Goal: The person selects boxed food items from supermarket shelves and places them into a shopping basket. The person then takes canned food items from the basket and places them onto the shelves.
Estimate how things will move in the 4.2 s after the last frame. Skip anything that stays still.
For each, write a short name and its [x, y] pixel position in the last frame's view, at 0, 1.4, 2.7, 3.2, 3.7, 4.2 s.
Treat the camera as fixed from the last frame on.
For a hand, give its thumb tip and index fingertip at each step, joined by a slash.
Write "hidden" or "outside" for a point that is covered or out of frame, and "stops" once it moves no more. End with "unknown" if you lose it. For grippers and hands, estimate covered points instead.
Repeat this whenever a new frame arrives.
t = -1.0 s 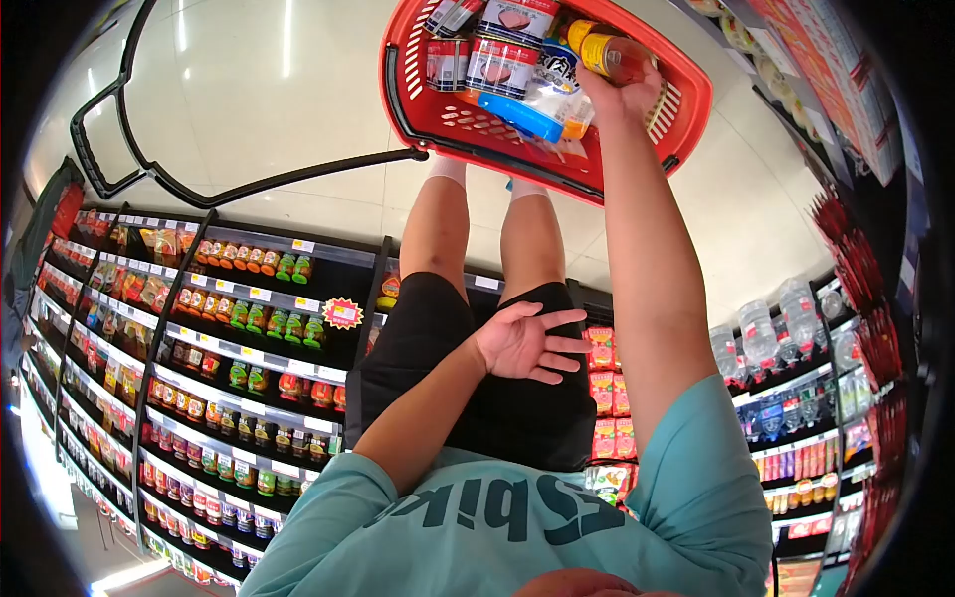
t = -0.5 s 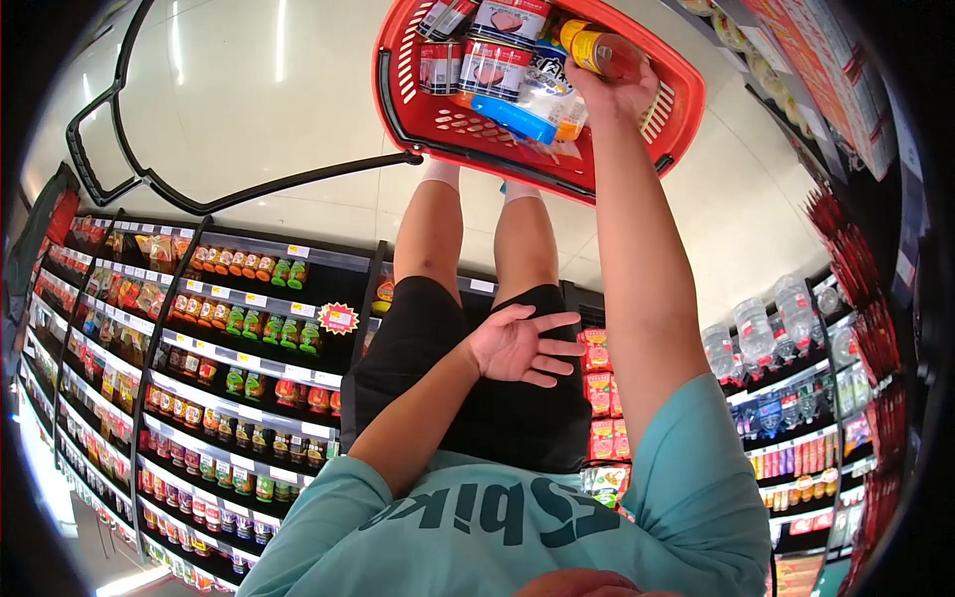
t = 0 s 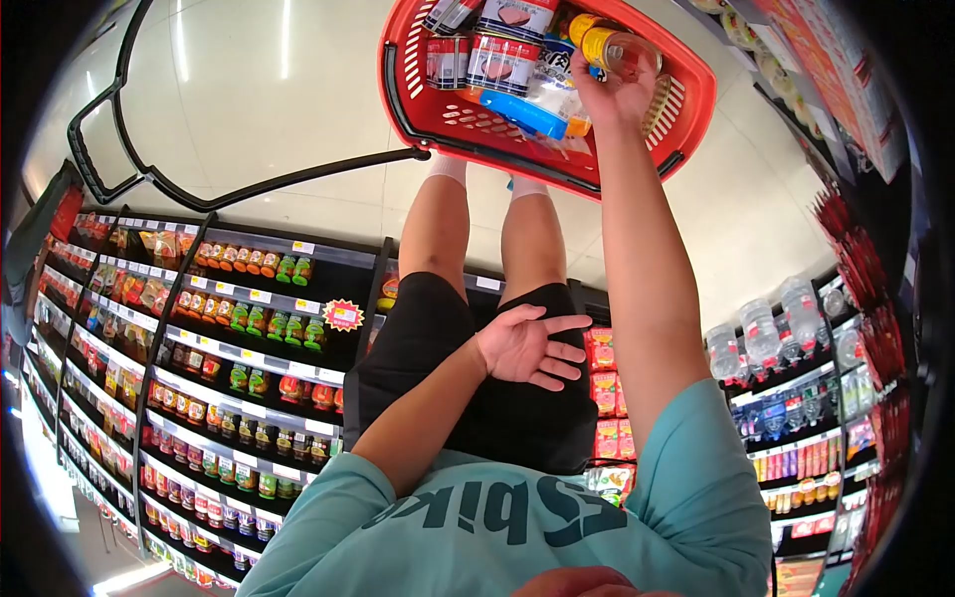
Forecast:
yellow oval fish can: [621, 54] [707, 430] hidden hidden hidden hidden
red and yellow oval fish can: [589, 36] [630, 370] hidden hidden hidden hidden
left hand: [540, 306]/[588, 321] [543, 474]/[585, 403] unknown
right hand: [640, 54]/[620, 40] [749, 427]/[668, 371] unknown

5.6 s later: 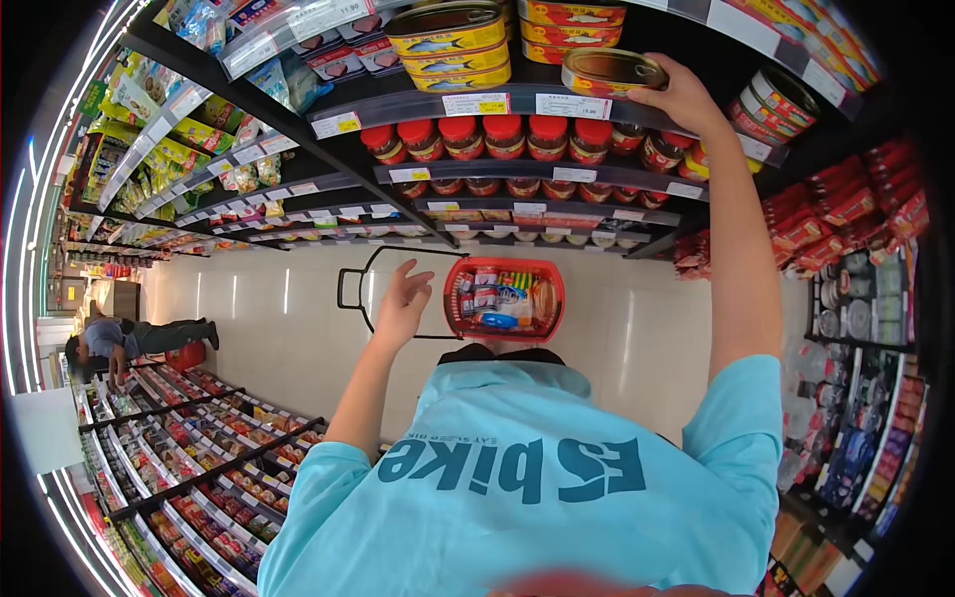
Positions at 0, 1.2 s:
red and yellow oval fish can: [613, 73] [548, 67]
right hand: [629, 93]/[639, 57] [551, 36]/[575, 13]

